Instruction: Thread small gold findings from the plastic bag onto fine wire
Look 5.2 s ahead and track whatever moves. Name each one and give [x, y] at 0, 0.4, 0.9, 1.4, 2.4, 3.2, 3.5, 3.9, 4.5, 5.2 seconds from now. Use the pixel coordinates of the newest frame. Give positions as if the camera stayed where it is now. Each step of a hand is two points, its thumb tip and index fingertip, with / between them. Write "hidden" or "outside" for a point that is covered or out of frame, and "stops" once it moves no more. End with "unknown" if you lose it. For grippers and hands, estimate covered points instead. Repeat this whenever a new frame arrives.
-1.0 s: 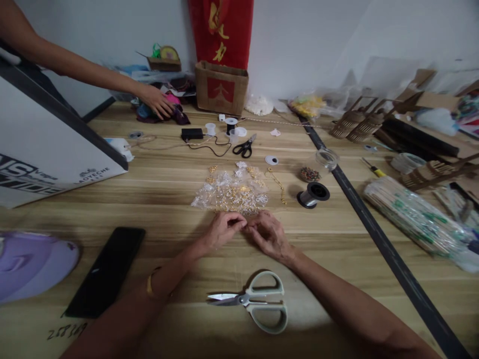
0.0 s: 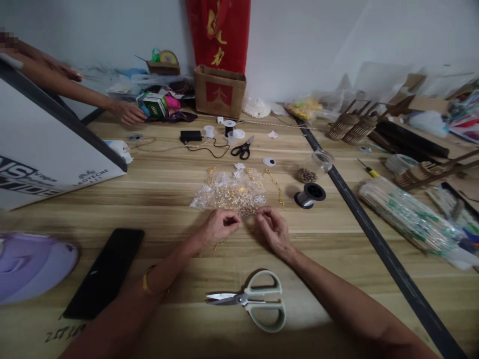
fine wire: [253, 216] [244, 227] [244, 227] [245, 223] [256, 208] stops
left hand: [241, 226]/[241, 228] [243, 227]/[241, 230] [242, 227]/[241, 230] [241, 222]/[242, 225] [238, 215]/[241, 216] [235, 214]/[238, 216] [236, 212]/[237, 218] [239, 214]/[239, 216] [231, 204]/[232, 206] [236, 211]/[242, 212]
right hand: [260, 216]/[257, 216] [246, 231]/[246, 231] [246, 230]/[247, 231] [249, 226]/[247, 228] [259, 213]/[256, 210] [258, 213]/[256, 215] stops

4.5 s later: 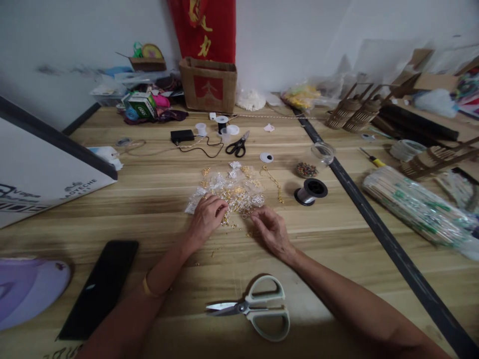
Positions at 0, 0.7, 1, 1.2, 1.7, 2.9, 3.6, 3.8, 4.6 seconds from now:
fine wire: [251, 214] [251, 214] [251, 214] [251, 214] [251, 214] [250, 215] [246, 226] [245, 227] [244, 232]
small gold finding: hidden hidden hidden hidden hidden [233, 210] [237, 225] [238, 226] [239, 231]
left hand: [227, 207]/[228, 210] [233, 215]/[240, 215] [235, 215]/[236, 218] [233, 214]/[239, 213] [233, 214]/[234, 218] [233, 211]/[235, 214] [238, 227]/[236, 222] [238, 229]/[237, 225] [238, 233]/[237, 229]
right hand: [254, 218]/[253, 220] [254, 218]/[252, 220] [254, 218]/[252, 220] [254, 218]/[252, 220] [254, 218]/[253, 220] [254, 220]/[252, 222] [251, 229]/[249, 231] [251, 230]/[248, 231] [248, 233]/[247, 237]

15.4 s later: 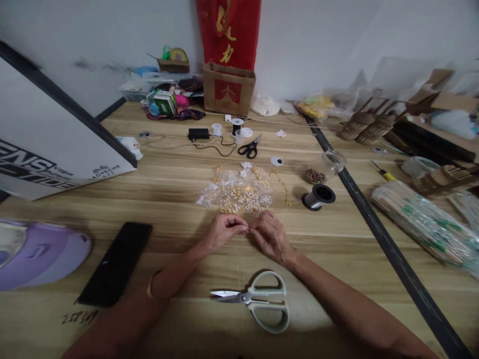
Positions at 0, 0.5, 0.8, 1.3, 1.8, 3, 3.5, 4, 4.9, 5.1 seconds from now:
fine wire: [249, 229] [248, 230] [248, 231] [248, 232] [250, 233] [249, 225] [253, 220] stops
left hand: [250, 229]/[247, 229] [248, 227]/[245, 230] [248, 229]/[246, 231] [247, 232]/[246, 233] [247, 233]/[247, 234] [243, 223]/[245, 225] [246, 224]/[244, 229] [242, 221]/[244, 222] [231, 211]/[234, 214] [229, 215]/[232, 218]
right hand: [252, 231]/[251, 233] [252, 232]/[251, 234] [249, 237]/[250, 231] [249, 237]/[248, 232] [251, 239]/[253, 238] [253, 228]/[251, 229] [257, 221]/[257, 224] stops

